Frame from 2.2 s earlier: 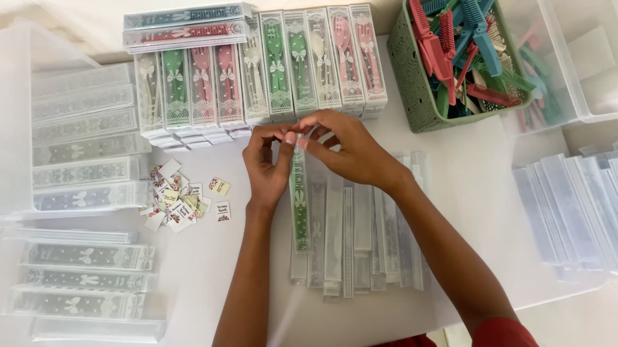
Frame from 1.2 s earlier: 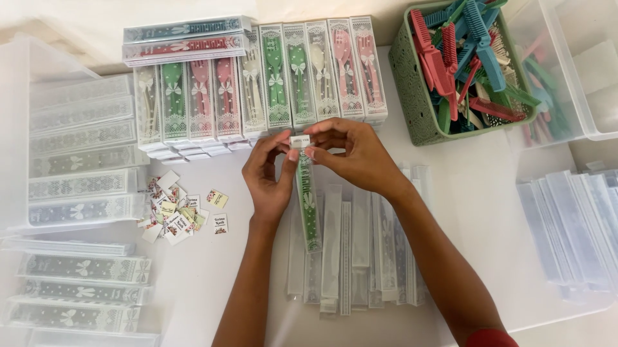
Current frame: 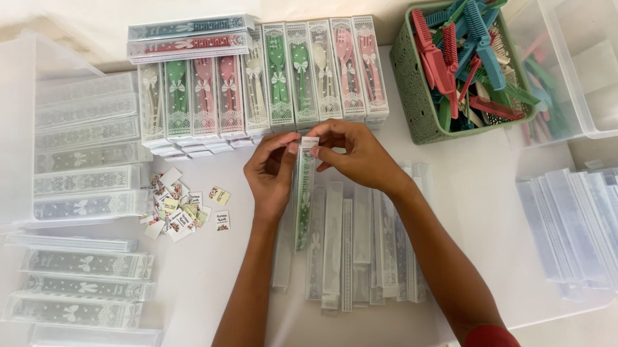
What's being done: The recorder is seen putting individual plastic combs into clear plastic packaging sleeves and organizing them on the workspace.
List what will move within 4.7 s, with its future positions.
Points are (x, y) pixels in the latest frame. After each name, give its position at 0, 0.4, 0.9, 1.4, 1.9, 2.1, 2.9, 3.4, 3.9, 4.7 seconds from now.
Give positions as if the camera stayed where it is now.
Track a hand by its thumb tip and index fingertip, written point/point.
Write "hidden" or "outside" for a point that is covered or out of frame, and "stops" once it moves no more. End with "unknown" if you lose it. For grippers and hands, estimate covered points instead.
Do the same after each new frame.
clear sleeve with green comb: (304, 195) (303, 197) (303, 196) (299, 191) (298, 194) (299, 193) (299, 191) (306, 140) (218, 84) (192, 63)
left hand: (294, 147)/(294, 136) (294, 147)/(297, 136) (293, 144)/(298, 137) (292, 146)/(292, 140) (290, 146)/(289, 139) (294, 147)/(281, 130) (300, 149)/(297, 135) (309, 161)/(303, 135) (218, 99)/(221, 80) (214, 83)/(211, 63)
right hand: (313, 151)/(310, 143) (313, 152)/(307, 144) (314, 154)/(303, 142) (309, 152)/(308, 139) (308, 158)/(304, 145) (306, 157)/(307, 142) (309, 152)/(309, 141) (348, 121)/(344, 113) (459, 135)/(461, 136) (436, 145)/(438, 144)

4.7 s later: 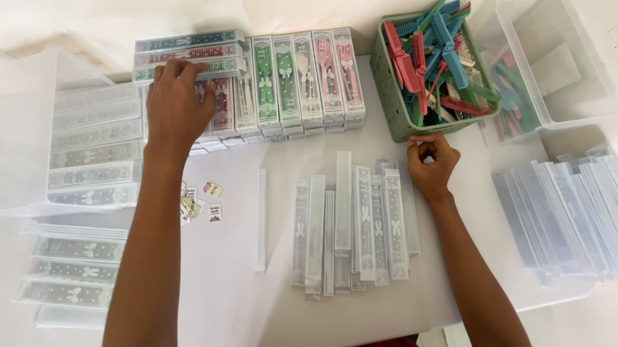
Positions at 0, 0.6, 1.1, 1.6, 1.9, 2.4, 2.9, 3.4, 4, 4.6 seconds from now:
clear sleeve with bow print: (262, 220) (261, 224) (272, 150) (312, 177) (295, 190) (292, 193) stops
left hand: (207, 85)/(204, 68) (271, 188)/(260, 173) (227, 131)/(213, 118) (273, 153)/(274, 169) (283, 144)/(285, 135) (279, 152)/(282, 142) (282, 148)/(280, 142) stops
right hand: (414, 141)/(416, 140) (344, 154)/(341, 149) (340, 150)/(321, 150) (327, 126)/(323, 107) (302, 143)/(297, 134) (296, 154)/(293, 143) stops

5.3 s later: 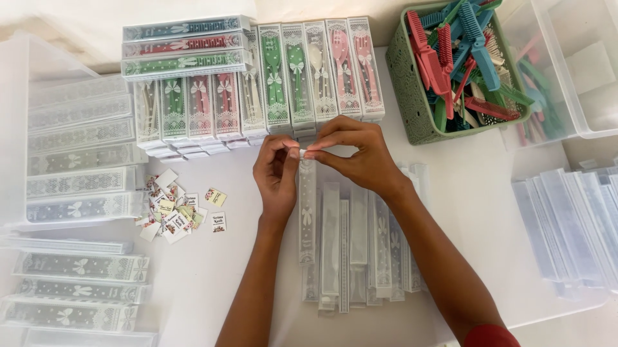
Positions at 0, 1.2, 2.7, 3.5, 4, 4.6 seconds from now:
clear sleeve with bow print: (307, 208) (330, 216) (299, 216) (309, 208) stops
cream plastic comb: hidden hidden hidden hidden (509, 20) (472, 81)
left hand: (294, 149)/(295, 148) (304, 153)/(313, 145) (299, 150)/(300, 151) stops
right hand: (312, 158)/(312, 147) (318, 153)/(315, 150) (337, 128)/(337, 124) (490, 55)/(490, 35) (537, 18)/(542, 6) (474, 41)/(497, 20)

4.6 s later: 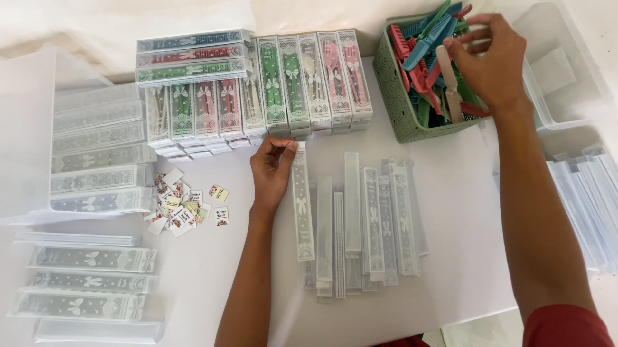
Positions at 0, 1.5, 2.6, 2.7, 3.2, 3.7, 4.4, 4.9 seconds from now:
cream plastic comb: (449, 82) (459, 57) (302, 105) (299, 113) (296, 144) (296, 175) (300, 198) (298, 201)
left hand: (293, 146)/(292, 148) (283, 147)/(285, 150) (289, 149)/(289, 150) (291, 150)/(289, 150) (290, 150)/(289, 149) (289, 149)/(288, 149) (286, 146)/(283, 144) (281, 148)/(272, 136)
right hand: (449, 46)/(467, 28) (480, 70)/(486, 58) (308, 86)/(323, 49) (301, 97)/(304, 65) (292, 121)/(292, 92) (295, 129)/(293, 126) (299, 152)/(293, 139) (299, 157)/(298, 152)

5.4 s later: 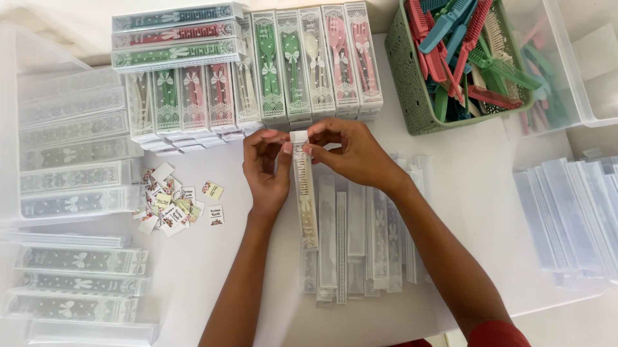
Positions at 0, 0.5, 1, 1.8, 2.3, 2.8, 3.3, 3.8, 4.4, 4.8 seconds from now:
clear sleeve with bow print: (305, 193) (305, 193) (307, 194) (307, 199) (308, 199) (306, 160) (238, 99) (187, 73) stops
cream plastic comb: (305, 196) (305, 195) (307, 197) (307, 202) (308, 202) (306, 160) (238, 99) (189, 73) stops
clear plastic sleeve: (356, 207) (356, 207) (356, 207) (356, 207) (356, 207) (356, 207) (356, 207) (356, 207) (355, 209) (322, 178)
left hand: (288, 146)/(275, 132) (289, 145)/(277, 129) (293, 148)/(291, 137) (290, 149)/(294, 145) (292, 152)/(276, 139) (309, 160)/(299, 143) (235, 129)/(235, 107) (188, 92)/(203, 79) (226, 116)/(234, 102) (318, 207)/(299, 180)
right hand: (307, 150)/(307, 142) (308, 150)/(306, 141) (310, 152)/(308, 143) (309, 155)/(301, 141) (310, 157)/(305, 145) (327, 128)/(323, 116) (372, 143)/(369, 132) (369, 156)/(367, 150) (347, 154)/(351, 142) (377, 126)/(371, 124)

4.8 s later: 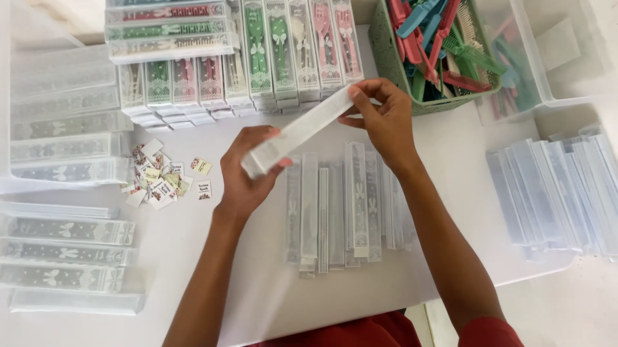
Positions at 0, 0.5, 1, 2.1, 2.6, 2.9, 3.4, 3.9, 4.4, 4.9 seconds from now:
clear plastic sleeve: (301, 130) (274, 140) (283, 134) (282, 154) (279, 173) (280, 179) (285, 180) (299, 174) (291, 171) (291, 169)
left hand: (297, 163)/(280, 133) (275, 113)/(292, 115) (270, 106)/(299, 124) (273, 106)/(276, 98) (273, 114)/(280, 105) (271, 118)/(273, 112) (274, 115)/(278, 112) (283, 105)/(291, 88) (285, 106)/(287, 109) (282, 105)/(285, 108)
right hand: (356, 89)/(351, 89) (301, 117)/(299, 104) (293, 112)/(296, 96) (292, 112)/(290, 95) (290, 125)/(289, 117) (288, 128)/(291, 119) (294, 117)/(292, 114) (303, 107)/(302, 103) (297, 106)/(298, 104) (322, 94)/(322, 89)

